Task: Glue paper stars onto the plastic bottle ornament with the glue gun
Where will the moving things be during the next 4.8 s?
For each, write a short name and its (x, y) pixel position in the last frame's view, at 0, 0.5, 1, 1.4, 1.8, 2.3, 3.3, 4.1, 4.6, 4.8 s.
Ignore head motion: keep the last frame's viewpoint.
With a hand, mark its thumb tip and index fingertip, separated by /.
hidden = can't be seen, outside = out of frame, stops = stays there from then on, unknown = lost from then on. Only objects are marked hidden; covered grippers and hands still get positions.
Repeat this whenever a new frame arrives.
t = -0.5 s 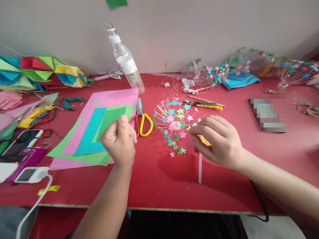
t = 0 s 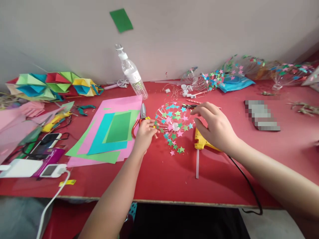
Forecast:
clear plastic bottle ornament with paper stars: (174, 120) (176, 120) (180, 113) (177, 111) (184, 116) (184, 118) (183, 118) (183, 117) (181, 115) (177, 115)
white bottle cap: (175, 126) (177, 127) (178, 127) (177, 130) (183, 136) (185, 137) (184, 137) (184, 137) (182, 132) (182, 132)
left hand: (158, 129)/(155, 122) (172, 133)/(171, 126) (183, 128)/(175, 126) (180, 126)/(174, 129) (186, 133)/(178, 135) (189, 135)/(179, 135) (188, 134)/(179, 135) (187, 136)/(179, 135) (185, 132)/(179, 132) (181, 130)/(176, 127)
right hand: (198, 119)/(191, 117) (197, 124)/(190, 108) (199, 120)/(193, 102) (210, 105)/(206, 96) (199, 114)/(195, 105) (199, 115)/(194, 113) (200, 113)/(194, 115) (199, 114)/(195, 115) (202, 116)/(196, 109) (200, 123)/(194, 119)

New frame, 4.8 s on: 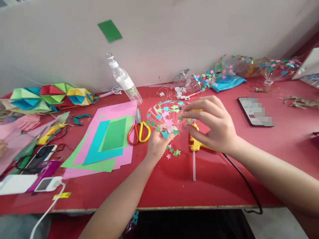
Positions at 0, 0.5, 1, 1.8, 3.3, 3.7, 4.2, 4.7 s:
clear plastic bottle ornament with paper stars: (169, 118) (167, 117) (170, 117) (172, 119) (164, 120) (167, 121) (168, 123) (169, 127)
white bottle cap: (176, 135) (176, 134) (175, 134) (177, 136) (162, 121) (164, 123) hidden hidden
left hand: (175, 133)/(171, 129) (175, 132)/(170, 130) (178, 134)/(173, 132) (180, 135)/(175, 133) (163, 128)/(159, 123) (165, 129)/(161, 122) (167, 131)/(162, 130) (170, 132)/(168, 128)
right hand: (189, 125)/(182, 121) (180, 140)/(177, 135) (186, 126)/(184, 127) (186, 131)/(184, 135) (180, 155)/(182, 157) (187, 114)/(184, 118) (190, 107)/(186, 110) (174, 131)/(169, 123)

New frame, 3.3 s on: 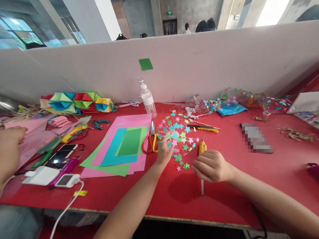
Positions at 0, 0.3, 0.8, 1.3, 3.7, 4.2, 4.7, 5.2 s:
clear plastic bottle ornament with paper stars: (177, 135) (180, 136) (180, 138) (181, 142) (175, 136) (176, 134) (176, 131) (177, 129)
white bottle cap: (175, 135) (177, 137) hidden hidden hidden hidden hidden (180, 142)
left hand: (175, 142)/(172, 137) (177, 142)/(175, 136) (179, 145)/(175, 143) (182, 146)/(179, 142) (175, 140)/(171, 139) unknown
right hand: (195, 166)/(196, 169) (203, 134)/(200, 136) (204, 128)/(200, 129) (192, 145)/(188, 138) (197, 134)/(195, 133) (201, 134)/(197, 135) (202, 140)/(199, 142) (192, 141)/(189, 136)

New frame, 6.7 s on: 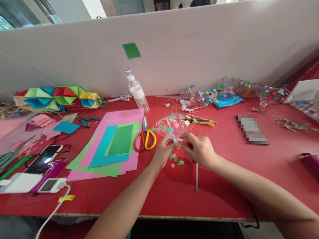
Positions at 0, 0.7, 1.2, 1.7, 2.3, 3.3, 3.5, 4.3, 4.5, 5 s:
clear plastic bottle ornament with paper stars: (173, 128) (174, 129) (168, 129) (162, 123) (168, 130) (164, 131) (162, 132) (154, 122) (155, 124) (148, 123)
white bottle cap: (178, 142) (178, 140) (171, 135) (171, 134) (177, 145) (175, 148) (177, 145) (182, 139) (190, 130) (176, 99)
left hand: (181, 142)/(177, 139) (181, 144)/(177, 139) (173, 138)/(169, 132) (171, 134)/(171, 132) (176, 147)/(181, 139) (174, 147)/(178, 140) (176, 146)/(178, 139) (166, 132)/(164, 130) (166, 133)/(164, 131) (161, 131)/(160, 132)
right hand: (181, 141)/(181, 138) (182, 141)/(183, 143) (194, 145)/(187, 146) (187, 137)/(182, 138) (178, 150)/(173, 149) (180, 143)/(175, 149) (177, 147)/(177, 142) (179, 144)/(179, 138) (185, 135)/(186, 130) (182, 101)/(181, 99)

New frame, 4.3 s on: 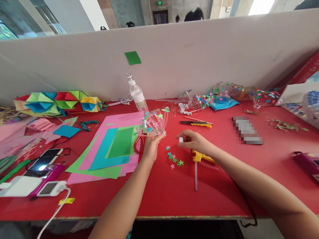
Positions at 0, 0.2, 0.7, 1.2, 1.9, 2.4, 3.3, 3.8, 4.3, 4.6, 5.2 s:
clear plastic bottle ornament with paper stars: (155, 124) (154, 126) (145, 123) (145, 123) (138, 123) (135, 123) (139, 124) (144, 125) (145, 124) (146, 125) (162, 126)
white bottle cap: (181, 140) (189, 132) (175, 103) stops
wire string light with white battery box: hidden hidden hidden hidden hidden hidden hidden (192, 106) (188, 84) (187, 76) (191, 104)
wire string light with white battery box: hidden hidden hidden hidden hidden hidden hidden (180, 111) (180, 111) (178, 115) (184, 125)
left hand: (166, 134)/(164, 132) (166, 134)/(164, 132) (161, 132)/(160, 134) (161, 132)/(160, 133) (156, 131)/(156, 133) (154, 130)/(154, 133) (157, 132)/(157, 134) (160, 132)/(159, 134) (161, 132)/(159, 134) (162, 133)/(160, 133) (169, 138)/(163, 134)
right hand: (179, 144)/(178, 139) (184, 136)/(184, 131) (180, 104)/(179, 102) (177, 111)/(178, 108) unknown

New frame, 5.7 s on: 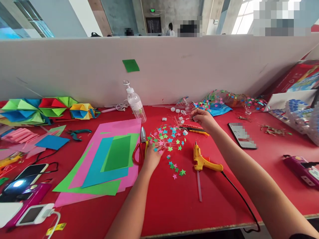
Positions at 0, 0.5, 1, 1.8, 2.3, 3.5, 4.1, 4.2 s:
wire string light with white battery box: (192, 117) (200, 112) (208, 111) (223, 107) (226, 107) hidden (216, 135) (216, 135)
wire string light with white battery box: (185, 133) (185, 133) (191, 127) (179, 106) (172, 105) (175, 105) (185, 110) (187, 111)
left hand: (163, 147)/(159, 140) (140, 137)/(139, 136) (191, 128)/(196, 124) (180, 108)/(180, 103) (174, 105)/(177, 102) (180, 97)/(175, 104) (190, 109)/(185, 108) (192, 109)/(187, 108)
right hand: (195, 119)/(192, 115) (195, 113)/(192, 116) (202, 105)/(195, 107) (218, 99)/(216, 102) (222, 97)/(222, 98) unknown

